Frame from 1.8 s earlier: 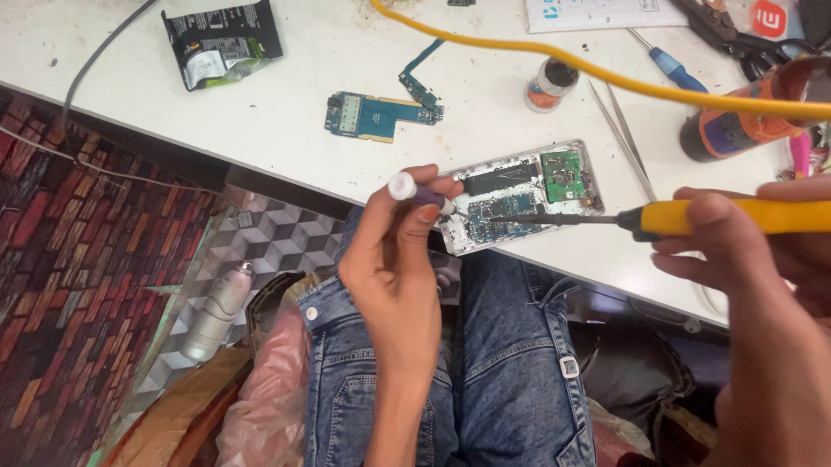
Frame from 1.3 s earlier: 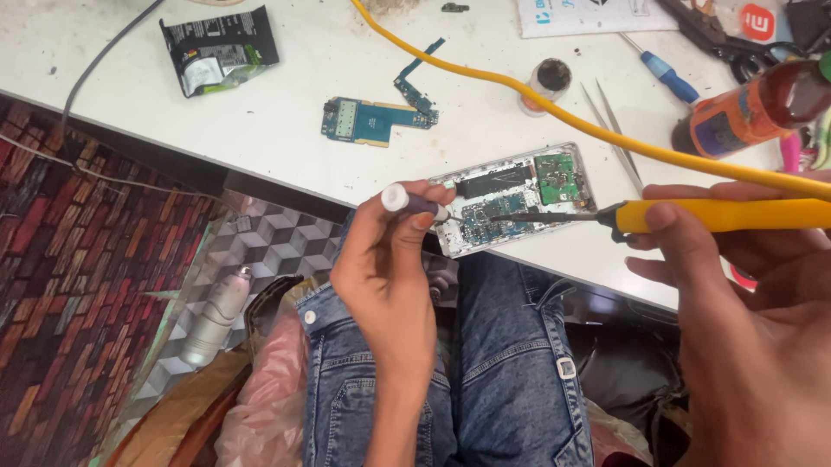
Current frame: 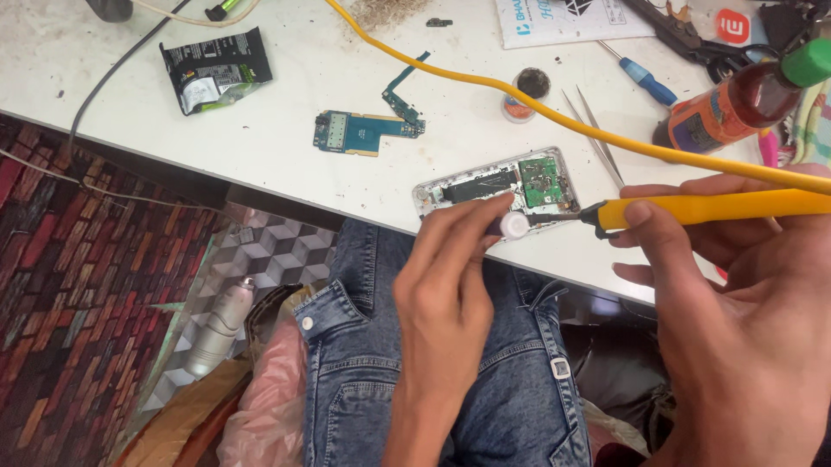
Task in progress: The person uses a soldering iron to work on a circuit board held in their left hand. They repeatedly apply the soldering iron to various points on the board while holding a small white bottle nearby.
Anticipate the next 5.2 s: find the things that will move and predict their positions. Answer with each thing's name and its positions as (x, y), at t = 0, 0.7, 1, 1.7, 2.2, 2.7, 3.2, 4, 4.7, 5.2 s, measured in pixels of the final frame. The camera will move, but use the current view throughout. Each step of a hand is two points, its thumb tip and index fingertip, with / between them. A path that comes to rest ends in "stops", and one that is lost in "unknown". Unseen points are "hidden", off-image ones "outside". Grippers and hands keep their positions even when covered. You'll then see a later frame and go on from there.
yellow soldering iron: (682, 209) (678, 207) (698, 202) (701, 78) (704, 85) (736, 201) (698, 190) (677, 186) (662, 198) (661, 197)
small purple screwdriver with white cap: (506, 226) (413, 215) (424, 207) (430, 204) (457, 209) (443, 212) (445, 209) (442, 209) (443, 211) (416, 216)
left hand: (472, 244)/(499, 197) (420, 217)/(425, 195) (423, 220)/(433, 183) (428, 214)/(442, 168) (450, 219)/(468, 179) (442, 218)/(460, 183) (444, 213)/(462, 181) (438, 222)/(456, 186) (442, 216)/(460, 189) (437, 225)/(441, 216)
right hand: (638, 209)/(702, 191) (636, 204)/(714, 180) (689, 195)/(723, 174) (691, 86)/(703, 69) (694, 84)/(700, 72) (797, 187)/(745, 181) (712, 174)/(769, 145) (687, 172)/(732, 160) (629, 193)/(704, 180) (627, 191)/(699, 175)

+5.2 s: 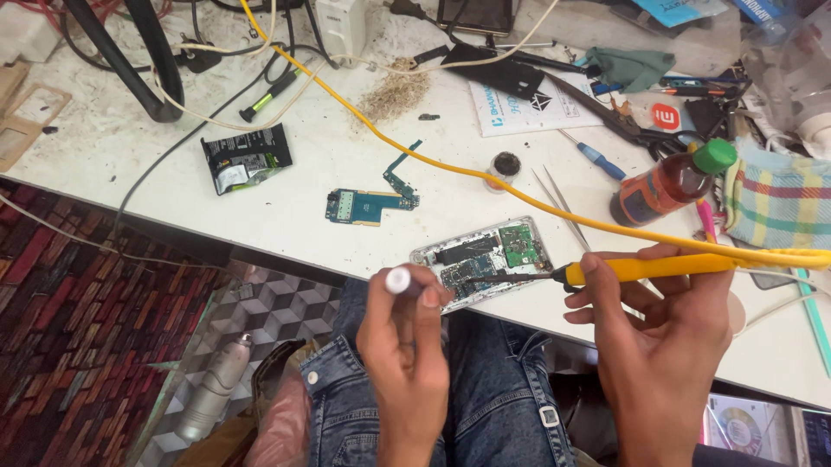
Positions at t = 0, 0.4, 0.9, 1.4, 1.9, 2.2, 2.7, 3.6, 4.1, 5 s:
small purple screwdriver with white cap: (410, 287) hidden hidden hidden (343, 293) (404, 267) (390, 263) (397, 261) (411, 263) (422, 267)
left hand: (430, 295)/(433, 286) (573, 449)/(584, 441) (498, 463)/(518, 450) (423, 446)/(450, 430) (383, 287)/(388, 262) (427, 272)/(429, 258) (404, 262)/(411, 244) (409, 259)/(417, 245) (419, 265)/(430, 254) (421, 272)/(438, 253)
right hand: (592, 265)/(650, 252) (588, 262)/(642, 249) (588, 259)/(640, 246) (586, 258)/(635, 246) (587, 255)/(634, 244) (588, 255)/(635, 246) (592, 254)/(639, 243) (591, 253)/(637, 242) (587, 256)/(636, 240) (588, 268)/(626, 247)

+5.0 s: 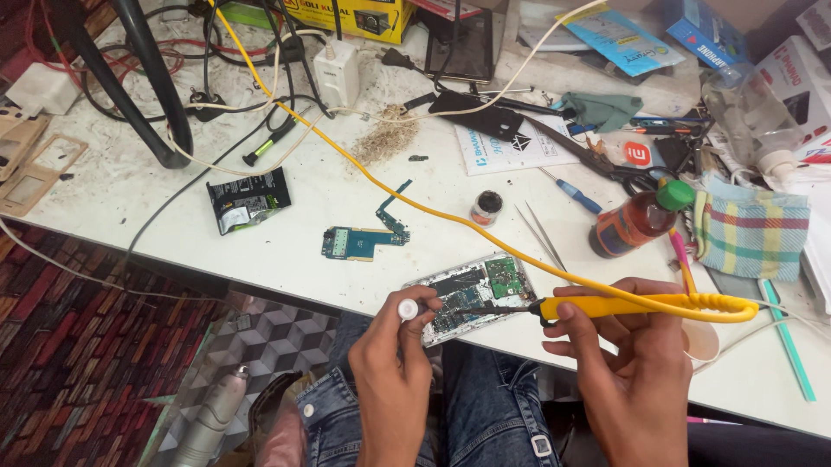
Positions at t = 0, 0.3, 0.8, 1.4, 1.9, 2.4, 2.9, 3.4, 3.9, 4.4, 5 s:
right hand: (571, 310)/(606, 290) (570, 310)/(611, 287) (564, 311)/(604, 283) (558, 314)/(590, 288) (566, 313)/(584, 291) (576, 315)/(587, 294) (573, 315)/(588, 294) (577, 315)/(590, 294) (573, 311)/(586, 290) (575, 313)/(586, 293) (564, 314)/(594, 296)

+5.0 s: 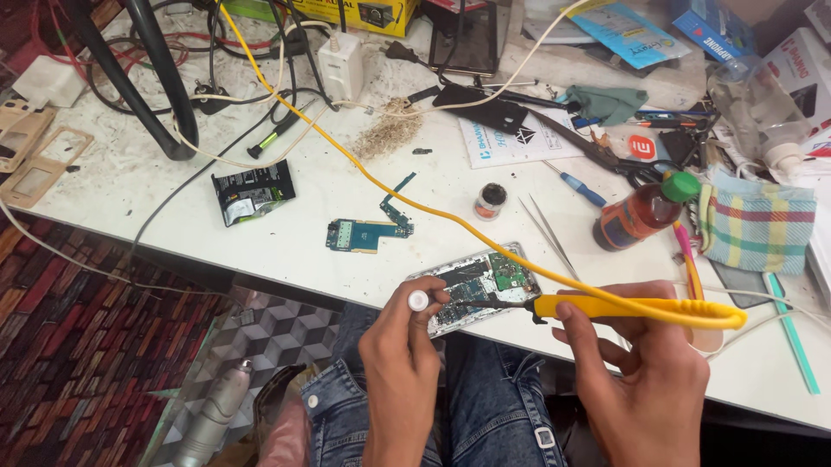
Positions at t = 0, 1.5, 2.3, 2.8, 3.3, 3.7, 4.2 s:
yellow soldering iron: (588, 306) (613, 202) (584, 294) (581, 277) (583, 276) (586, 281) (584, 283)
right hand: (570, 308)/(600, 291) (596, 200)/(630, 186) (567, 303)/(585, 277) (569, 283)/(584, 255) (573, 281)/(589, 257) (569, 294)/(589, 268) (568, 286)/(588, 265)

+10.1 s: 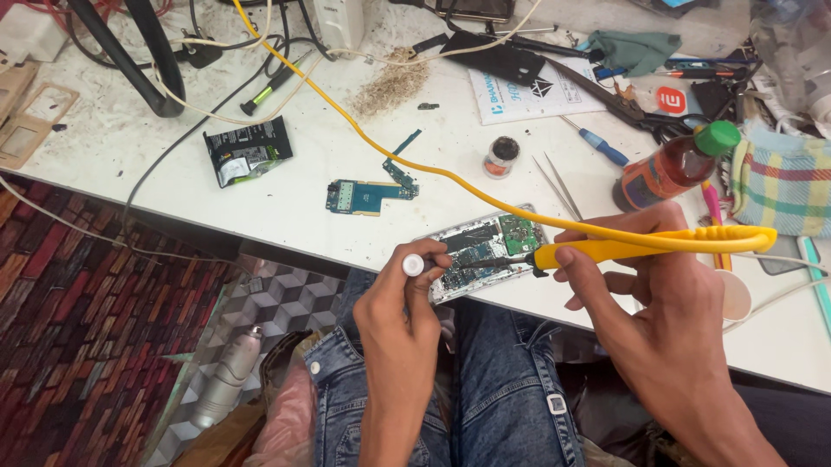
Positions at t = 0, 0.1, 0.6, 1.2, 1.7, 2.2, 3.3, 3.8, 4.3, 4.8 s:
yellow soldering iron: (592, 250) (591, 251) (589, 250) (591, 250) (588, 250) (586, 257) (625, 172) (588, 169) (676, 203) (662, 243)
small purple screwdriver with white cap: (419, 265) (419, 265) (417, 262) (424, 264) (427, 261) (437, 260) (439, 256) (437, 256) (423, 253) (452, 258)
left hand: (418, 274)/(438, 249) (418, 276)/(438, 251) (416, 273)/(436, 250) (426, 275)/(401, 254) (434, 274)/(418, 259) (438, 273)/(428, 257) (440, 270)/(429, 254) (439, 268)/(428, 253) (426, 266)/(412, 247) (446, 272)/(437, 259)
right hand: (567, 254)/(595, 236) (567, 254)/(595, 236) (566, 255)/(593, 237) (566, 257)/(600, 237) (565, 258)/(594, 237) (560, 264)/(587, 241) (613, 172)/(632, 147) (577, 170)/(590, 145) (695, 198)/(701, 172) (684, 231)/(681, 223)

